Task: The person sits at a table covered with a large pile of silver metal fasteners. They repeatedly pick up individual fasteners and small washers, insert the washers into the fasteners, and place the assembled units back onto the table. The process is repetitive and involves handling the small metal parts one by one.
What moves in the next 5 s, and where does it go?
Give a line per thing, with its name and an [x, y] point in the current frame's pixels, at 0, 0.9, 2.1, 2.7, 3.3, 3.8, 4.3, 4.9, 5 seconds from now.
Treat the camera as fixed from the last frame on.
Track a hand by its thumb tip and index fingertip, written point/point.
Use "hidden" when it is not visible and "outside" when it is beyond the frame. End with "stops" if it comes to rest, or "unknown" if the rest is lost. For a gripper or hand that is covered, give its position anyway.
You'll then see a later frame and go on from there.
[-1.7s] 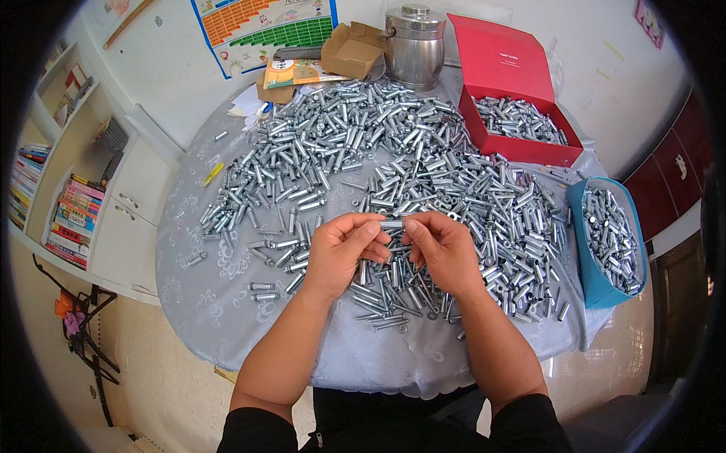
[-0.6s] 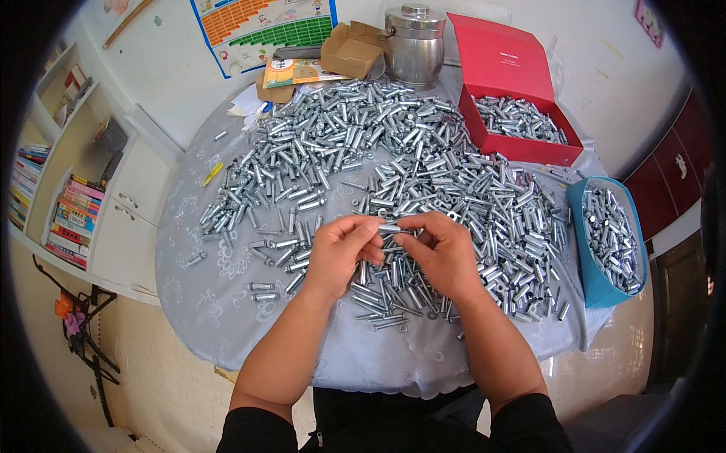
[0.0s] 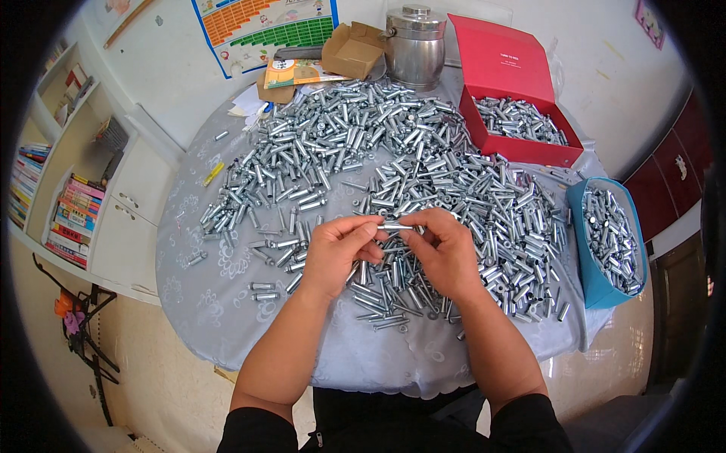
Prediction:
silver expansion bolt: hidden [311, 232] [387, 227] stops
left hand: [370, 225]/[379, 219] [316, 232]/[307, 230] [378, 230]/[375, 225] [374, 225]/[379, 222] stops
right hand: [410, 235]/[408, 220] [426, 223]/[423, 212] [407, 226]/[404, 231] [411, 224]/[404, 222] [410, 225]/[405, 221] [410, 225]/[406, 221] [411, 223]/[407, 221] [410, 231]/[406, 221] [409, 233]/[405, 220]

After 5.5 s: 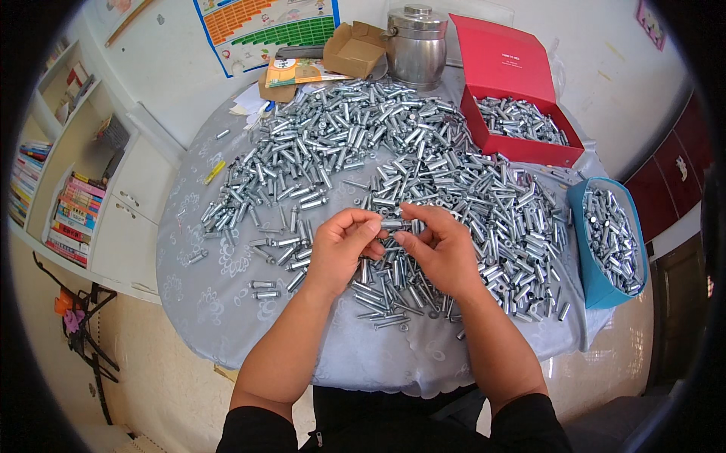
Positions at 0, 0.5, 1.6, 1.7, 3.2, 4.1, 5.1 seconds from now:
silver expansion bolt: hidden hidden [316, 200] [316, 200] [397, 222] stops
left hand: [374, 221]/[379, 218] [375, 223]/[378, 217] [314, 213]/[311, 201] [313, 214]/[310, 202] [377, 227]/[384, 215] [379, 225]/[385, 217] unknown
right hand: [405, 235]/[406, 212] [411, 230]/[414, 208] [428, 220]/[425, 212] [428, 220]/[425, 213] [417, 219]/[410, 216] [412, 226]/[409, 218] [412, 223]/[407, 218]

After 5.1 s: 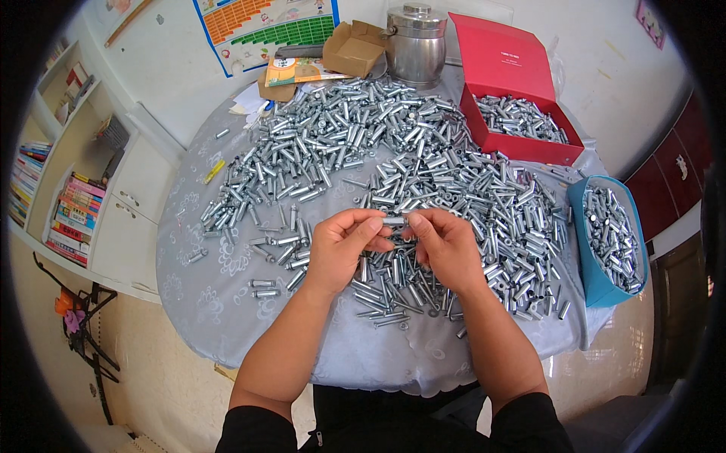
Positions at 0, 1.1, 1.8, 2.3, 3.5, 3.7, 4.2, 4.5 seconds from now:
silver expansion bolt: hidden hidden hidden hidden [333, 241] [332, 234] [384, 222] [393, 229]
right hand: [412, 221]/[407, 216] [417, 223]/[421, 203] [437, 215]/[438, 199] [433, 215]/[432, 203] [429, 217]/[429, 205] [429, 217]/[429, 205] [409, 225]/[406, 224] [409, 225]/[409, 239]

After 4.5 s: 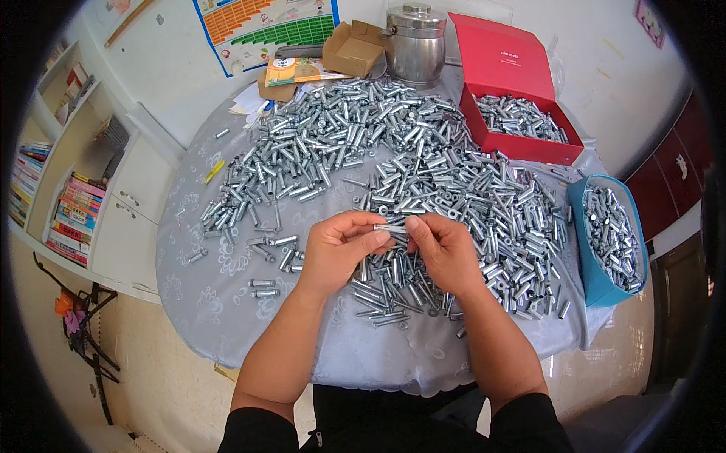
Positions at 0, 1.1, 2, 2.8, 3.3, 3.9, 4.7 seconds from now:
left hand: [380, 234]/[382, 220] [375, 228]/[379, 223] [376, 225]/[378, 220] [376, 225]/[379, 221] [375, 225]/[378, 221] [368, 215]/[372, 228] [362, 208]/[363, 235]
right hand: [408, 225]/[408, 239] [411, 222]/[406, 218] stops

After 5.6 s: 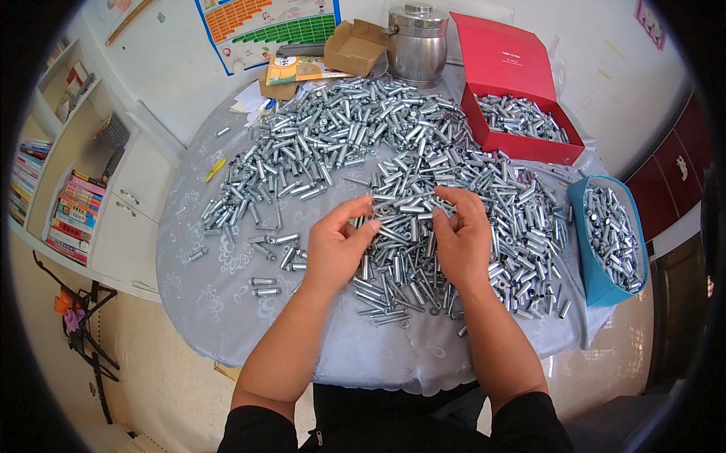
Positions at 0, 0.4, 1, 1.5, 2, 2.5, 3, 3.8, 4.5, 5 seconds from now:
silver expansion bolt: hidden [323, 222] [378, 223] [399, 226] stops
left hand: [370, 220]/[370, 206] [330, 225]/[326, 218] [372, 233]/[369, 222] [387, 231]/[388, 225] [378, 222]/[383, 220] [376, 221]/[383, 220] [375, 219]/[382, 220] stops
right hand: [439, 212]/[440, 195] [433, 214]/[435, 199] [416, 217]/[416, 215] [414, 221]/[409, 230] [410, 224]/[406, 217] [410, 225]/[407, 216] [409, 225]/[406, 216] [407, 227]/[406, 217] [405, 237]/[405, 218] [407, 235]/[404, 219]

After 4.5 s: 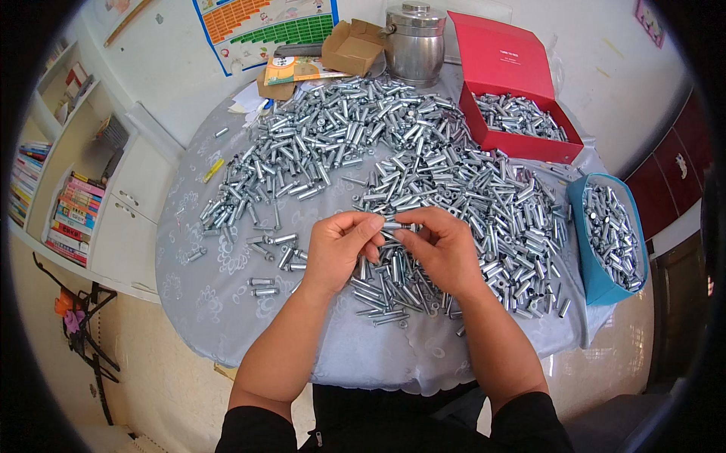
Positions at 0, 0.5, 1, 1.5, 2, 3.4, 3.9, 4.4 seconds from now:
silver expansion bolt: hidden hidden hidden hidden [286, 238] [392, 228] stops
left hand: [374, 218]/[380, 222] [369, 217]/[382, 216] [366, 215]/[373, 207] [359, 224]/[359, 216] [281, 245]/[283, 236] [374, 231]/[383, 223] [366, 224]/[376, 223] [368, 223]/[377, 221]
right hand: [403, 236]/[403, 218] [404, 234]/[401, 218] [434, 213]/[438, 195] [418, 217]/[420, 204] [415, 218]/[417, 206] [407, 224]/[404, 224] [405, 226]/[403, 212] [404, 230]/[402, 219]

